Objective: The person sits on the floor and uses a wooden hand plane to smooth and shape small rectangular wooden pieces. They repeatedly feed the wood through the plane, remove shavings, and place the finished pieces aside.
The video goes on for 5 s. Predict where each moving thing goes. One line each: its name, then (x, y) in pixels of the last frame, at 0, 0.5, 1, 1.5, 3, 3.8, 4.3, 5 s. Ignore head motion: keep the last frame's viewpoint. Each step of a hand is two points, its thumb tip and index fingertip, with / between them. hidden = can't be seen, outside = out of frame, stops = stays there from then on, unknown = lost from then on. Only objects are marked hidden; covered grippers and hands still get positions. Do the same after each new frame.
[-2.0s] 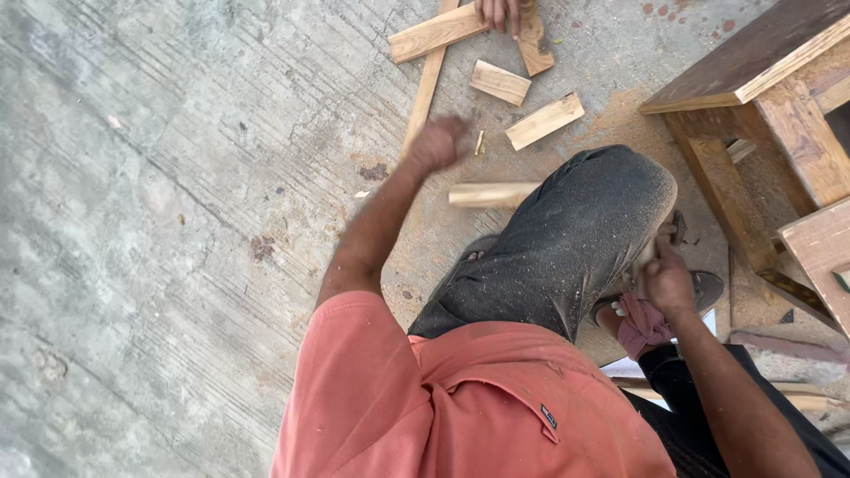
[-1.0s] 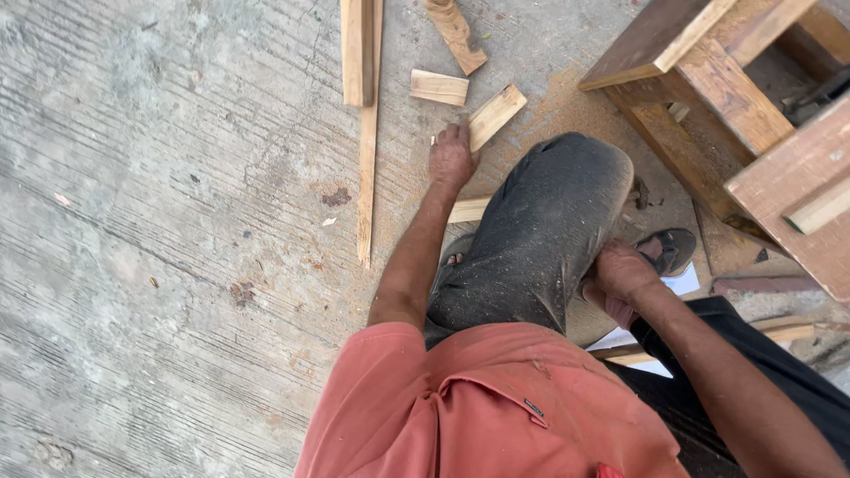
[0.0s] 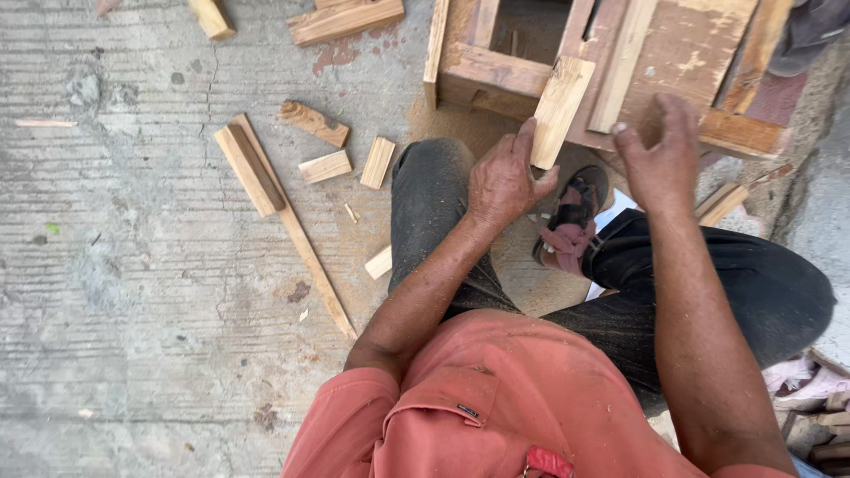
pale flat wooden plank: (562, 112) (570, 105) (577, 99) (577, 101) (589, 86) (595, 88) (614, 85) (639, 81)
long wooden block with knotted grain: (381, 262) (381, 262) (381, 262) (381, 262) (381, 262) (381, 262) (381, 262) (389, 243)
left hand: (555, 169)/(530, 114) (555, 169)/(545, 117) (552, 158)/(553, 110) (549, 163)/(553, 115) (555, 139)/(562, 113) (555, 144)/(565, 116) (443, 160)/(433, 136) (393, 271)/(376, 255)
right hand: (615, 131)/(660, 100) (584, 125)/(639, 89) (581, 90)/(632, 60) (585, 94)/(623, 74) (601, 74)/(635, 70) (605, 74)/(641, 74) unknown

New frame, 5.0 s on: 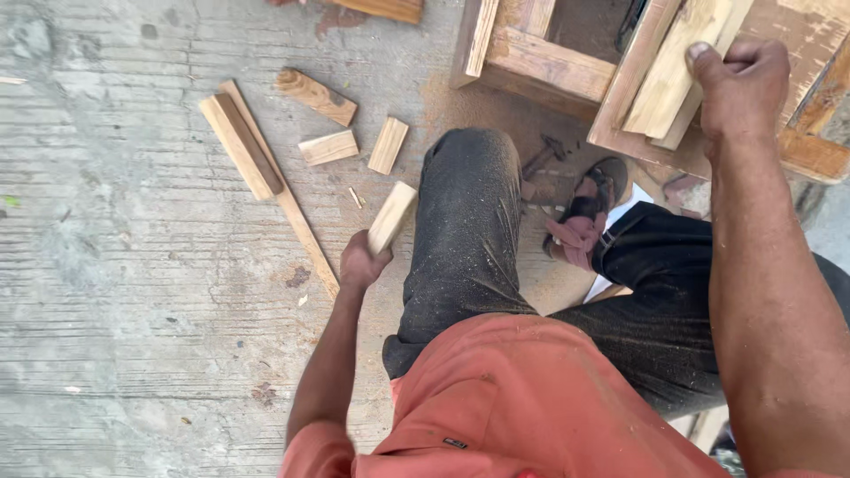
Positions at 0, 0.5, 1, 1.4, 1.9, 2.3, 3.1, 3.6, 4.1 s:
pale flat wooden plank: (677, 64) (631, 71) (617, 74) (614, 76) (621, 69) (623, 63) (623, 53) stops
long wooden block with knotted grain: (390, 219) (547, 206) (552, 193) (555, 194) (563, 189) (568, 185) (569, 178) stops
left hand: (393, 249)/(375, 230) (513, 241)/(506, 192) (513, 223)/(513, 181) (512, 218)/(513, 183) (525, 216)/(522, 180) (528, 214)/(528, 174) (531, 205)/(523, 169) (534, 203)/(526, 164) (534, 202)/(526, 163)
right hand: (699, 60)/(731, 59) (660, 54)/(687, 57) (638, 57)/(664, 66) (638, 63)/(668, 66) (644, 52)/(668, 61) (649, 44)/(675, 52) (647, 37)/(673, 38) (647, 33)/(677, 32) (647, 35)/(681, 27)

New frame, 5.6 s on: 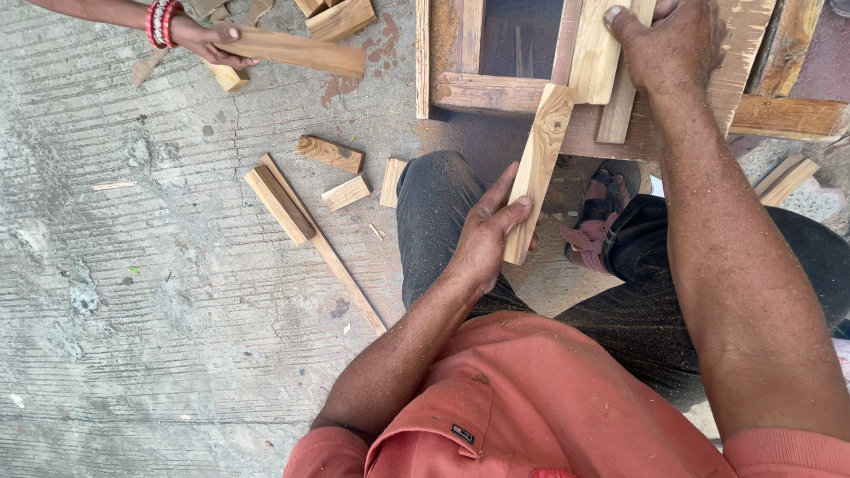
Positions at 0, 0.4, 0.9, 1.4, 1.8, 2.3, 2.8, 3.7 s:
pale flat wooden plank: (598, 42) (595, 40) (594, 36) (593, 33) (594, 32) (595, 31) (597, 29) (595, 23)
long wooden block with knotted grain: (539, 174) (539, 171) (540, 168) (538, 165) (539, 161) (540, 159) (541, 157) (541, 149)
left hand: (526, 202)/(514, 170) (525, 201)/(513, 168) (526, 197)/(514, 162) (525, 195)/(512, 161) (526, 191)/(512, 156) (527, 189)/(513, 155) (530, 185)/(515, 149) (528, 180)/(514, 143)
right hand: (615, 17)/(647, 18) (614, 17)/(649, 15) (613, 14)/(652, 12) (614, 15)/(652, 5) (614, 12)/(643, 12) (618, 9)/(643, 13) (616, 2)/(653, 7) outside/(667, 0)

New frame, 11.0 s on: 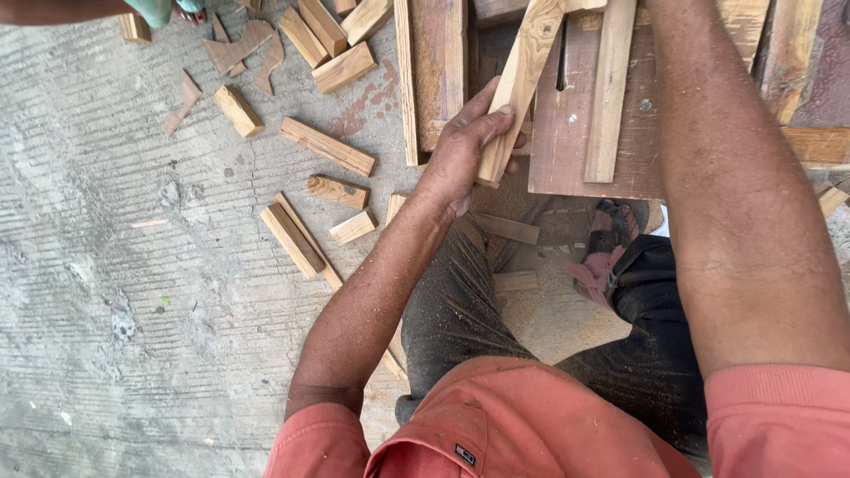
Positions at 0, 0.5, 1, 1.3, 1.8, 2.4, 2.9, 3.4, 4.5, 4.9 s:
pale flat wooden plank: hidden hidden hidden (560, 161) (572, 164) (581, 132) (585, 119) stops
long wooden block with knotted grain: (521, 82) (509, 10) (454, 36) (483, 138) (525, 125) (538, 126) (504, 213) (517, 254) stops
left hand: (508, 113)/(495, 83) (491, 22)/(487, 10) (469, 86)/(428, 48) (532, 197)/(460, 144) (562, 193)/(495, 138) (563, 199)/(498, 139) (496, 252)/(493, 205) (499, 283)/(502, 247) (495, 275)/(499, 244) (495, 275)/(498, 244)

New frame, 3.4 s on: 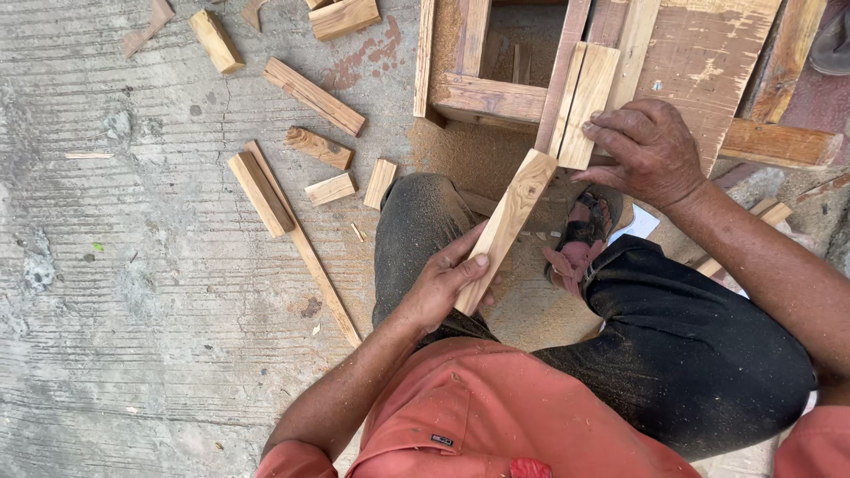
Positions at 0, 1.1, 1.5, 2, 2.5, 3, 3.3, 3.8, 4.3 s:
pale flat wooden plank: (584, 106) (577, 107) (578, 108) (576, 112) (577, 109) (574, 110) (572, 108) (569, 105) (568, 98)
right hand: (580, 189)/(589, 132) (606, 85)/(625, 60) (606, 76)/(618, 61) (602, 77)/(616, 67) (606, 70)/(616, 67) (608, 66)/(616, 70) (604, 63)/(615, 67) (602, 58)/(613, 64) (605, 54)/(611, 57)

